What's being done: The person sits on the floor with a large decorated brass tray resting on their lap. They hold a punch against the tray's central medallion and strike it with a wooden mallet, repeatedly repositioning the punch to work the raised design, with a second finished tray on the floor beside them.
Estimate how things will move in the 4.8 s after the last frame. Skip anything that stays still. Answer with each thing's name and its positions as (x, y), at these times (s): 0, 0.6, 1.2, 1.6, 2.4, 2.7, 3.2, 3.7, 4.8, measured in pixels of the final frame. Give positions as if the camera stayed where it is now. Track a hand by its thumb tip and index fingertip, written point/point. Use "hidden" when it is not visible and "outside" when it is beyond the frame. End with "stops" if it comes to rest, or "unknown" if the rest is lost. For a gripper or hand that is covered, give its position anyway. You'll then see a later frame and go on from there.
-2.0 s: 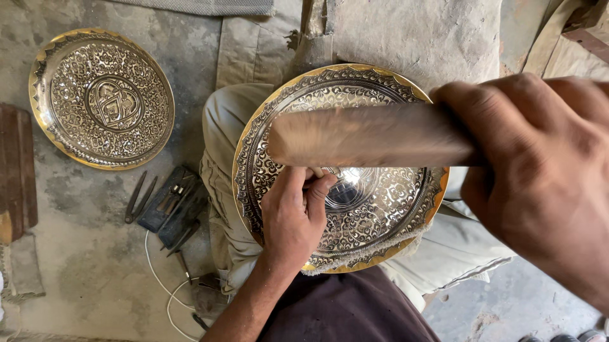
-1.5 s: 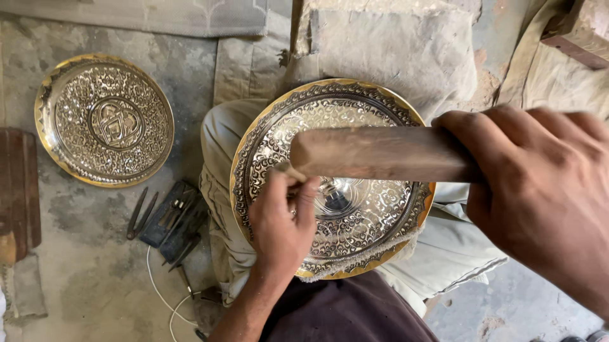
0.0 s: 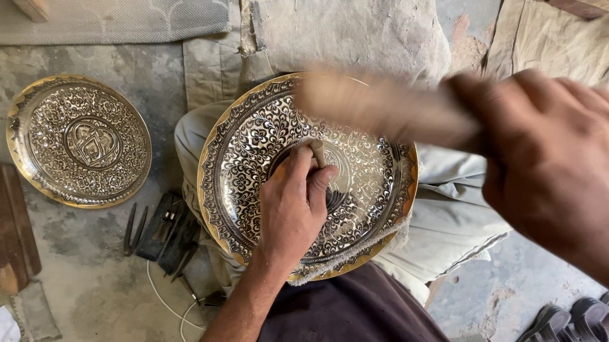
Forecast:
wooden mallet stick: (423, 116) (426, 126) (421, 135) (424, 126) (422, 121) (425, 141) (427, 132) (439, 100) (429, 107)
small punch tool: (318, 155) (319, 160) (320, 161) (318, 161) (318, 157) (321, 168) (318, 163) (316, 161) (313, 165)
left hand: (335, 167)/(320, 151) (336, 169)/(320, 159) (335, 170)/(318, 151) (334, 169)/(319, 160) (335, 168)/(321, 163) (334, 170)/(320, 154) (332, 169)/(319, 156) (331, 171)/(317, 164) (329, 174)/(313, 164)
right hand: (486, 133)/(466, 73) (485, 143)/(453, 87) (481, 144)/(456, 79) (494, 139)/(454, 80) (488, 148)/(464, 78) (486, 162)/(452, 106) (486, 153)/(460, 94) (478, 150)/(458, 93) (472, 151)/(444, 98)

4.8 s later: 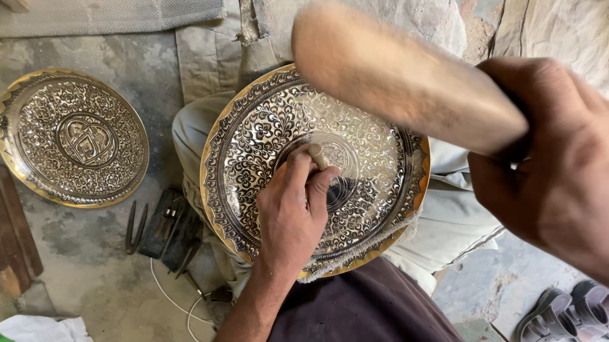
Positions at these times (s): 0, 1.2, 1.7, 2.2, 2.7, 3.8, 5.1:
wooden mallet stick: (442, 95) (430, 124) (435, 128) (424, 132) (416, 131) (410, 130) (405, 127)
left hand: (336, 168)/(319, 158) (333, 168)/(316, 167) (336, 168)/(316, 171) (329, 169)/(317, 166) (330, 166)/(317, 152) (330, 165)/(317, 169) (327, 168)/(314, 166)
right hand: (488, 141)/(459, 86) (498, 139)/(475, 77) (508, 141)/(463, 94) (492, 139)/(457, 94) (490, 131)/(449, 91) (476, 131)/(445, 88) (481, 127)/(440, 87)

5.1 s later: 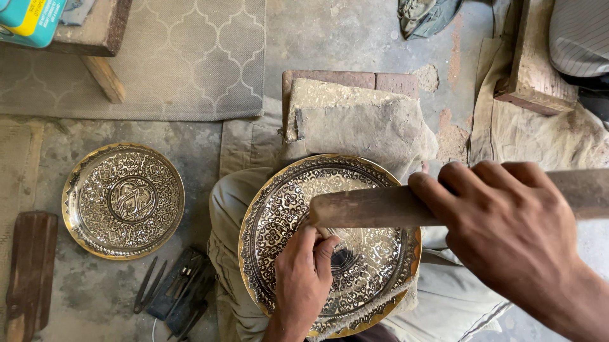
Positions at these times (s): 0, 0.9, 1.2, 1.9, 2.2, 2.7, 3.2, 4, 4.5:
wooden mallet stick: (400, 206) (404, 187) (399, 205) (397, 210) (397, 206) (402, 206) (401, 196) (397, 212) (398, 210)
right hand: (459, 210)/(423, 178) (447, 213)/(422, 171) (453, 210)/(415, 178) (453, 207)/(422, 173) (448, 215)/(423, 180) (453, 213)/(423, 180) (449, 213)/(421, 178) (443, 210)/(414, 176) (448, 215)/(419, 184)

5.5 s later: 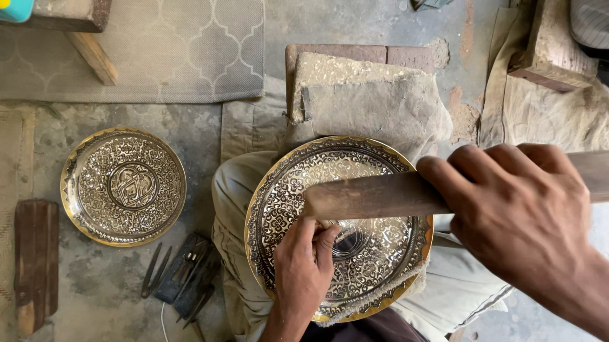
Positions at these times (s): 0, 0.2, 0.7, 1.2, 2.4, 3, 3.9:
wooden mallet stick: (407, 195) (407, 197) (400, 198) (401, 194) (397, 198) (389, 191) (389, 197)
small punch tool: (325, 223) (326, 224) (322, 225) (322, 224) (313, 229) (311, 225) hidden
right hand: (459, 199)/(436, 164) (462, 195)/(435, 167) (454, 202)/(423, 167) (456, 197)/(427, 165) (447, 196)/(428, 163) (429, 202)/(412, 166) (436, 205)/(409, 158)

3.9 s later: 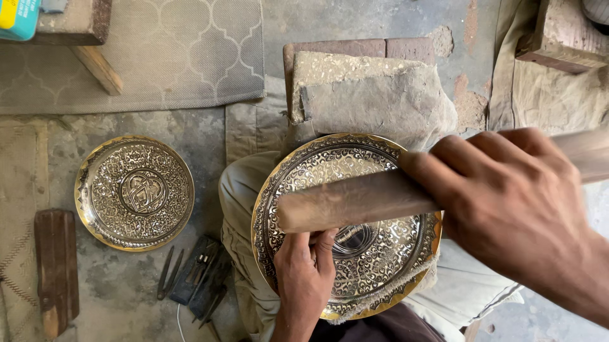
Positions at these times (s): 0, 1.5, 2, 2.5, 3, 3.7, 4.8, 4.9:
wooden mallet stick: (395, 193) (421, 195) (386, 210) (495, 246) (500, 190) (413, 180) (432, 174) (430, 162)
small punch tool: hidden (224, 266) (225, 269) (265, 232) (336, 189) (340, 205) (343, 203) (341, 198)
left hand: (335, 227)/(324, 227) (240, 268)/(223, 255) (242, 272)/(226, 258) (288, 243)/(276, 230) (354, 202)/(341, 192) (356, 208)/(339, 211) (357, 211)/(343, 200) (358, 210)/(343, 207)
right hand: (443, 199)/(413, 152) (401, 206)/(412, 174) (361, 226)/(362, 190) (472, 244)/(472, 230) (499, 222)/(519, 180) (459, 168)/(437, 133) (487, 174)/(462, 142) (485, 174)/(460, 145)

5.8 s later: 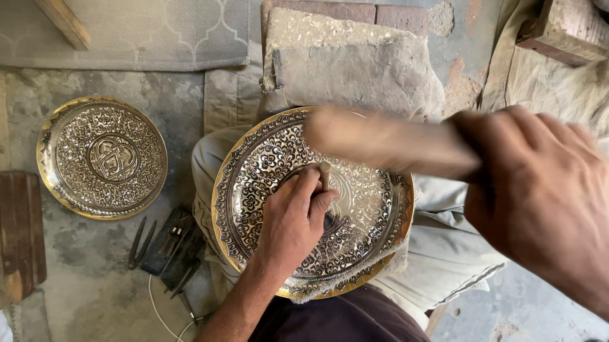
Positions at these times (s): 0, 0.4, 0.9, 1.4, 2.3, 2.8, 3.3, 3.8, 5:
wooden mallet stick: (423, 149) (443, 134) (431, 161) (430, 143) (440, 175) (441, 160) (412, 163) (449, 130) (432, 169)
small punch tool: (324, 177) (328, 177) (331, 181) (337, 174) (324, 169) (319, 177) (322, 181) (326, 179) (335, 182)
left hand: (337, 191)/(324, 178) (338, 193)/(327, 173) (339, 196)/(331, 170) (347, 190)/(340, 171) (335, 187)/(329, 175) (330, 192)/(321, 170) (331, 192)/(324, 174) (333, 194)/(329, 170) (339, 199)/(340, 172)
right hand: (479, 176)/(473, 120) (483, 176)/(477, 127) (485, 176)/(472, 127) (461, 177)/(461, 131) (474, 200)/(469, 154) (477, 181)/(468, 133) (470, 169)/(446, 126) (479, 177)/(457, 129) (467, 184)/(463, 138)

